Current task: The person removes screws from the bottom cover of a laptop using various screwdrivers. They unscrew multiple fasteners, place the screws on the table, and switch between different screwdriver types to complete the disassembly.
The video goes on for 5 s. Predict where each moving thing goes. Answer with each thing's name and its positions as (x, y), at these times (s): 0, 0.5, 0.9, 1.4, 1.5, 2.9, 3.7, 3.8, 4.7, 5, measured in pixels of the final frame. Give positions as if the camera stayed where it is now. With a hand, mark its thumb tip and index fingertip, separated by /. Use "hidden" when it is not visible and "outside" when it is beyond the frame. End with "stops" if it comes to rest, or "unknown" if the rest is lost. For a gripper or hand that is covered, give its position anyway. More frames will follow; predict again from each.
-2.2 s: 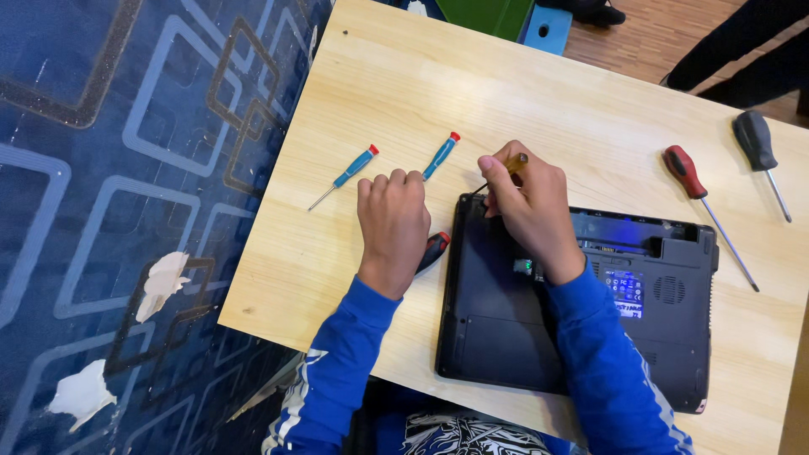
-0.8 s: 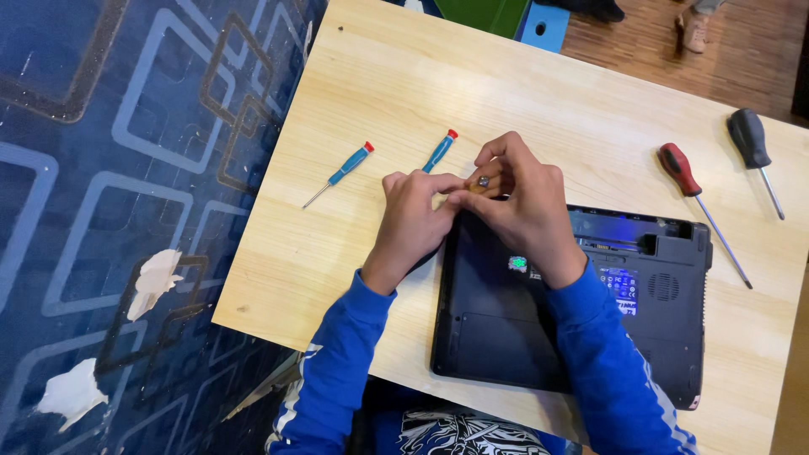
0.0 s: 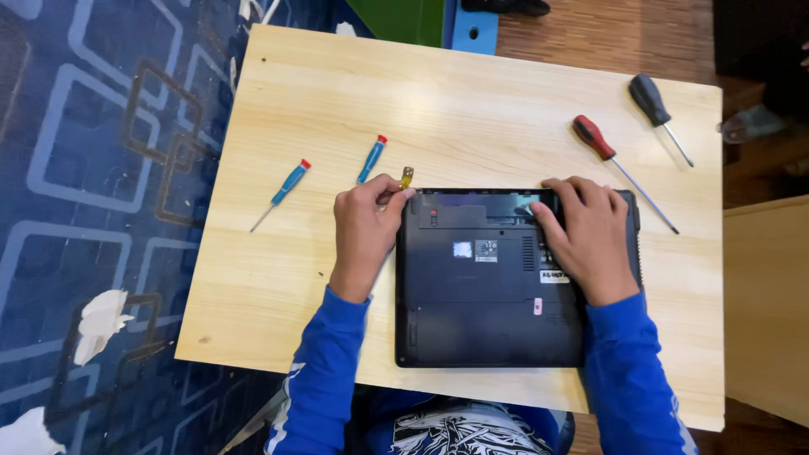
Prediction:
yellow-handled screwdriver: (406, 181) (441, 199) (443, 188) (442, 185) (443, 180) (488, 168) (468, 153) stops
small blue screwdriver with red cap: (367, 168) (367, 168) (367, 168) (367, 168) (367, 168) (367, 168) (461, 175) (465, 176) stops
left hand: (413, 191)/(409, 189) (438, 203)/(440, 199) (439, 202)/(434, 197) (432, 193)/(441, 190) (436, 196)/(442, 190) (363, 197)/(356, 186) (407, 163)/(417, 160) (408, 163)/(418, 160) (415, 171)/(422, 168) (417, 171)/(423, 169)
right hand: (534, 201)/(546, 181) (563, 224)/(575, 202) (433, 198)/(455, 161) (420, 191)/(422, 162) (426, 182)/(428, 158) (484, 170)/(492, 161) (477, 161)/(471, 165) (482, 158)/(475, 163) stops

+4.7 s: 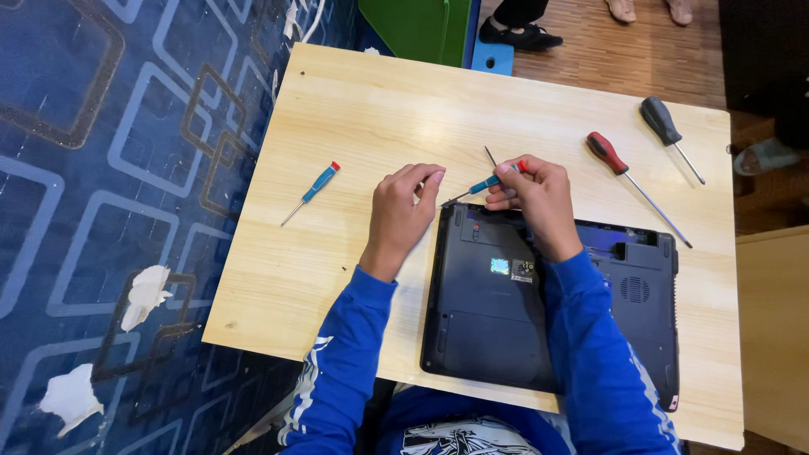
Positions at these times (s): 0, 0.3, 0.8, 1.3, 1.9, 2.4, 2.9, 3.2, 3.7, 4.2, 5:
left hand: (441, 174)/(446, 172) (442, 174)/(447, 173) (441, 176)/(447, 173) (440, 200)/(456, 193) (440, 202)/(456, 192) (437, 200)/(456, 191) (439, 204)/(453, 200) (446, 206)/(450, 201) (449, 209)/(446, 203) (445, 210)/(445, 204) (443, 211)/(445, 201)
right hand: (500, 165)/(494, 172) (505, 164)/(498, 174) (496, 169)/(494, 174) (493, 173)/(495, 179) (466, 180)/(470, 178) (470, 173)/(477, 175) (463, 177)/(470, 180) (465, 180)/(471, 182) (478, 174)/(482, 175) (480, 173)/(482, 174) (488, 171)/(489, 169)

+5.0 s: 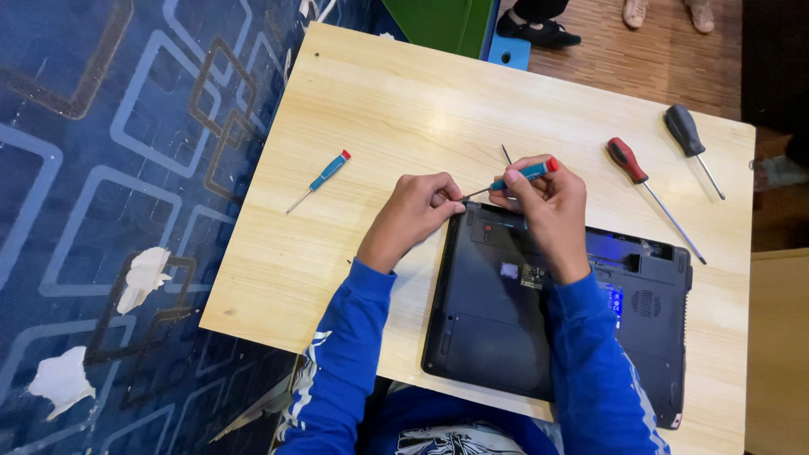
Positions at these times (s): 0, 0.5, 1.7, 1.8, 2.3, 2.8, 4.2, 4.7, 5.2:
small blue screwdriver with red cap: (509, 181) (509, 183) (481, 174) (481, 173) (486, 173) (483, 176) (484, 179) (482, 178) (489, 174)
left hand: (456, 210)/(459, 200) (445, 198)/(460, 193) stops
right hand: (508, 171)/(509, 169) (504, 176)/(504, 174) (474, 180)/(483, 157) (475, 177)/(483, 153) (484, 177)/(492, 152) (479, 181)/(485, 155) (479, 183)/(486, 158) (477, 183)/(482, 157) (482, 179)/(495, 154)

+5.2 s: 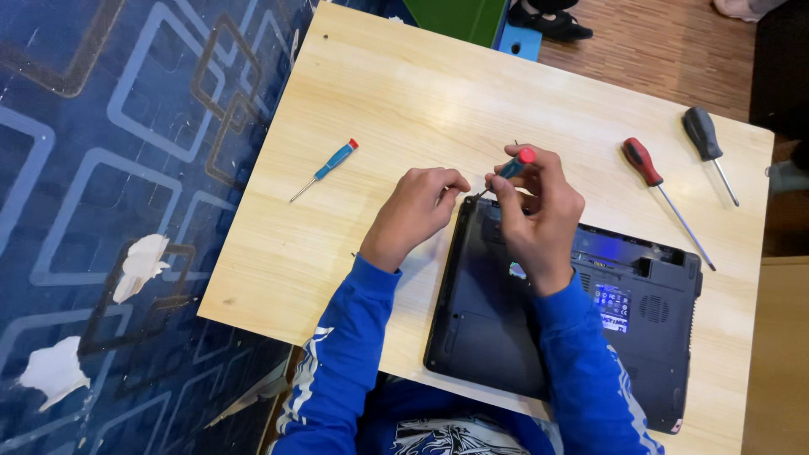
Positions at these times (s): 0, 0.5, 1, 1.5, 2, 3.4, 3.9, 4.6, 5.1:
left hand: (455, 190)/(467, 192) (467, 193)/(481, 188) (458, 186)/(477, 186) (457, 187)/(474, 188) (458, 185)/(475, 186) (459, 191)/(478, 181) (457, 191)/(477, 180) (457, 189)/(474, 176) (471, 192)/(481, 173)
right hand: (497, 178)/(512, 153) (487, 180)/(520, 166) (489, 177)/(518, 164) (487, 179)/(517, 168) (488, 175)/(511, 160) (510, 172)/(534, 155) (517, 165)/(539, 157) (521, 161)/(537, 158) (505, 164)/(526, 151)

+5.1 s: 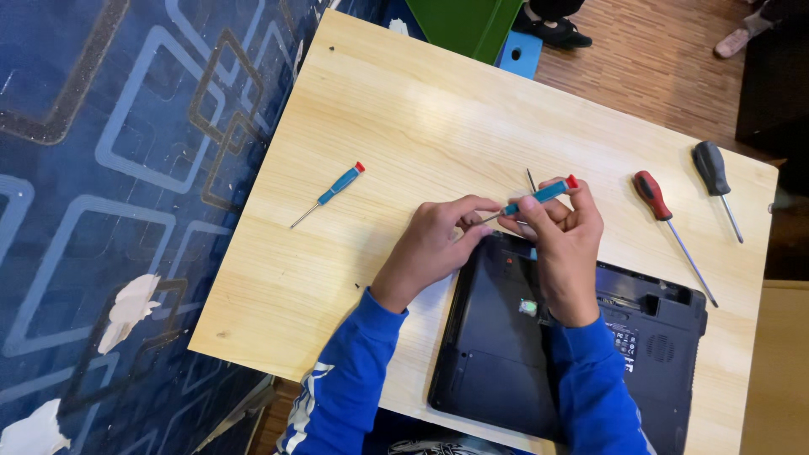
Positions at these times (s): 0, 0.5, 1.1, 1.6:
yellow-handled screwdriver: (532, 183) (537, 210) (524, 233) (527, 231)
small blue screwdriver with red cap: (521, 205) (459, 193) stops
left hand: (487, 227)/(499, 208) (431, 203)/(439, 195) (442, 212)/(450, 203) (451, 211)/(457, 202)
right hand: (524, 200)/(545, 185) (531, 215)/(546, 201) (510, 239)/(513, 228) (506, 231)/(508, 225)

